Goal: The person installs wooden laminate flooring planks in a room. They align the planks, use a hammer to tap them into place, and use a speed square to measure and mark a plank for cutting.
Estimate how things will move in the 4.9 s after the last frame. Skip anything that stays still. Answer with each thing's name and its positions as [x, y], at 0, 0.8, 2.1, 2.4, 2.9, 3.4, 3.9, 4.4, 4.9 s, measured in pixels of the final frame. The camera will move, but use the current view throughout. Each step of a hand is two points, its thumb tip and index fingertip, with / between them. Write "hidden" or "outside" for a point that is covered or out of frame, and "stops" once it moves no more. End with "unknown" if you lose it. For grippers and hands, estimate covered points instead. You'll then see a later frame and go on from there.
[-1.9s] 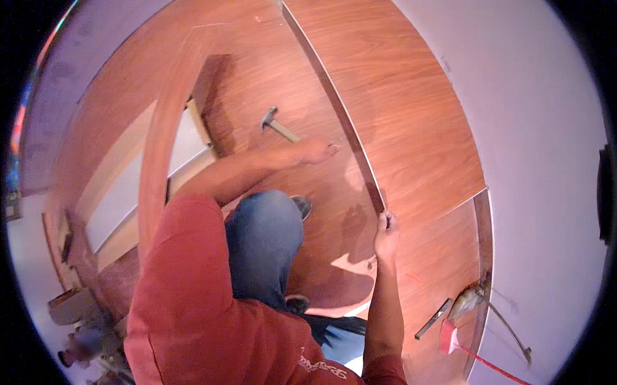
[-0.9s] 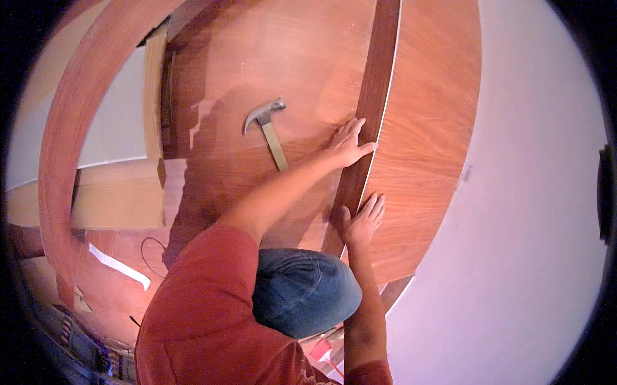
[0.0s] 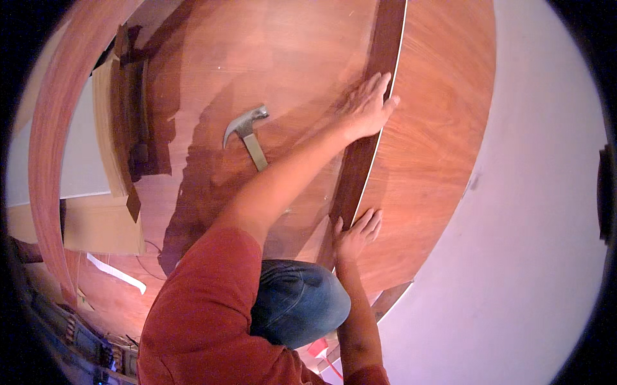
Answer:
long narrow laminate plank: [366, 144] [362, 136] [330, 190] [336, 195] [342, 197] [341, 207] [343, 212] stops
left hand: [396, 97]/[382, 73] [392, 78]/[384, 56] [351, 184]/[347, 155] [333, 212]/[355, 195] [331, 247]/[360, 249] [327, 245]/[357, 247] [326, 246]/[356, 250] stops
right hand: [341, 219]/[373, 210] [341, 217]/[368, 211] [329, 267]/[316, 251] [328, 266]/[315, 251] [332, 263]/[317, 245] [323, 273]/[311, 260] [323, 277]/[315, 263] [321, 275]/[317, 269] [322, 266]/[316, 259]

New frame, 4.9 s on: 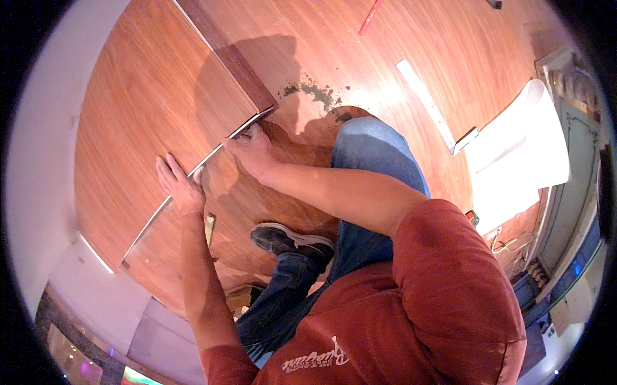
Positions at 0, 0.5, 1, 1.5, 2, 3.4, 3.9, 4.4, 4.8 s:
left hand: [199, 165]/[168, 154] [201, 168]/[168, 157] [206, 167]/[168, 155] [209, 163]/[170, 153] [204, 167]/[169, 155] [210, 164]/[172, 152] [211, 160]/[172, 150] stops
right hand: [223, 140]/[239, 125] [229, 141]/[243, 123] [227, 140]/[244, 119] [229, 144]/[244, 121] [225, 143]/[237, 126] [225, 131]/[234, 125] [223, 134]/[227, 133] [213, 150]/[211, 159] [253, 69]/[249, 64]

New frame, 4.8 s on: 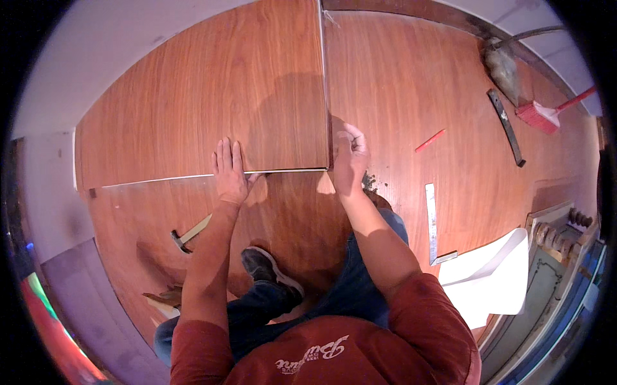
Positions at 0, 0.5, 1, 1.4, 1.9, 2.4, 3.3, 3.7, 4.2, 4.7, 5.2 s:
left hand: [257, 172]/[235, 142] [262, 172]/[238, 141] [263, 175]/[241, 143] [261, 179]/[242, 147] [257, 175]/[240, 148] [258, 178]/[239, 147] [254, 172]/[244, 144] [248, 175]/[241, 147] [239, 180]/[244, 167] [239, 182]/[245, 174] [241, 181]/[245, 174]
right hand: [343, 133]/[341, 128] [335, 119]/[332, 111] [332, 30]/[331, 30] [327, 4]/[330, 2] [339, 2]/[343, 4] outside/[333, 2] [339, 159]/[338, 154] [331, 163]/[334, 156] [324, 164]/[335, 161] [331, 164]/[335, 163] [333, 164]/[335, 163]

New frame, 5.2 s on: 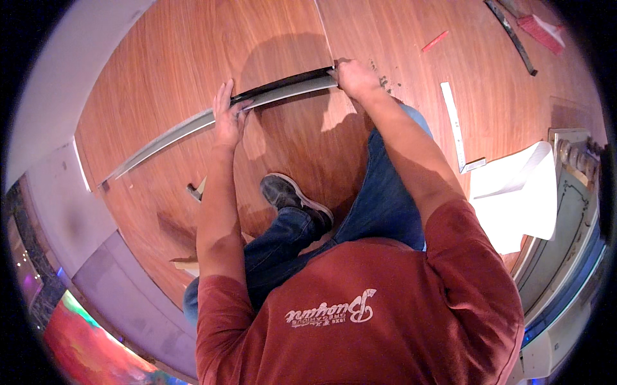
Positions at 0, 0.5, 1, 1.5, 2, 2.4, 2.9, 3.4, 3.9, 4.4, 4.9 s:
long narrow laminate plank: [204, 119] [205, 116] [211, 111] [215, 110] [217, 107] [219, 106] [221, 103] [220, 104] [215, 107] [221, 104] [223, 104]
left hand: [246, 110]/[249, 102] [245, 103]/[245, 97] [259, 93]/[243, 67] [261, 92]/[243, 66] [261, 92]/[240, 67] [261, 95]/[244, 69] [260, 94]/[245, 69] [265, 93]/[247, 69] stops
right hand: [339, 72]/[341, 73] [336, 83]/[344, 77] [336, 79]/[341, 78] [337, 84]/[344, 85] [300, 86]/[305, 82] [295, 82]/[303, 77] [295, 79]/[305, 77] [301, 80]/[305, 76] [310, 75]/[315, 79] [306, 79]/[312, 72] [302, 83]/[311, 77]

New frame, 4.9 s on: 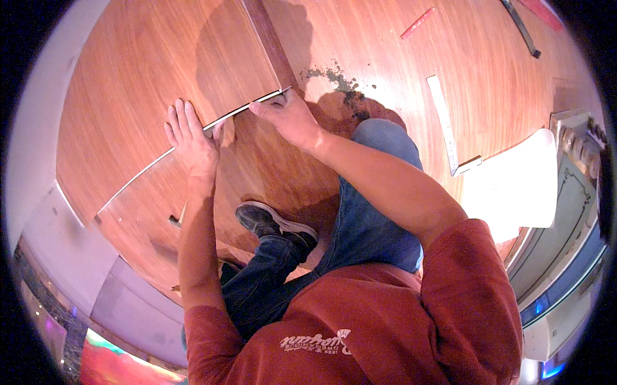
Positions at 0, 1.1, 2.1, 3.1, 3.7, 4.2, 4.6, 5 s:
left hand: [221, 120]/[188, 102] [224, 118]/[192, 99] [222, 120]/[191, 100] [220, 123]/[196, 99] [219, 133]/[207, 114] [220, 133]/[216, 127] [221, 132]/[217, 128] [220, 122]/[198, 106]
right hand: [253, 105]/[265, 89] [253, 104]/[260, 91] [249, 105]/[259, 90] [287, 86]/[287, 58] [287, 86]/[292, 72] [291, 82]/[305, 71] [294, 83]/[304, 71] [294, 94]/[304, 84]

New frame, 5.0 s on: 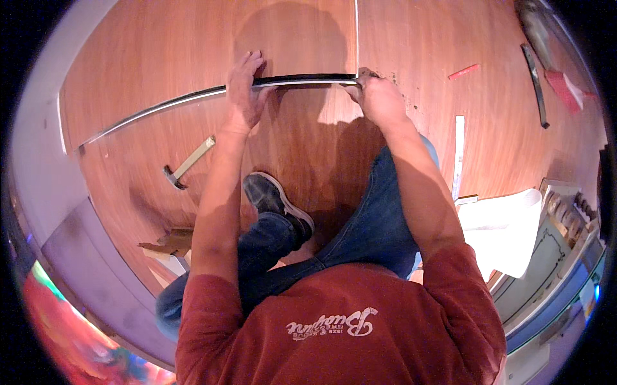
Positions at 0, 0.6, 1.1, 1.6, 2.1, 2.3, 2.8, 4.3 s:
long narrow laminate plank: [210, 93] [219, 89] [220, 89] [222, 88] [209, 92] [207, 93] [182, 103] [208, 86]
left hand: [273, 85]/[265, 60] [277, 83]/[270, 49] [275, 82]/[267, 50] [277, 81]/[268, 49] [284, 81]/[275, 49] [285, 82]/[276, 49] [165, 102]/[159, 107] [206, 75]/[195, 89]
right hand: [350, 88]/[360, 83] [364, 88]/[364, 86] [355, 86]/[354, 87] [340, 80]/[354, 83] [347, 79]/[360, 60] [342, 79]/[347, 49] [343, 77]/[348, 47] [405, 122]/[417, 100]

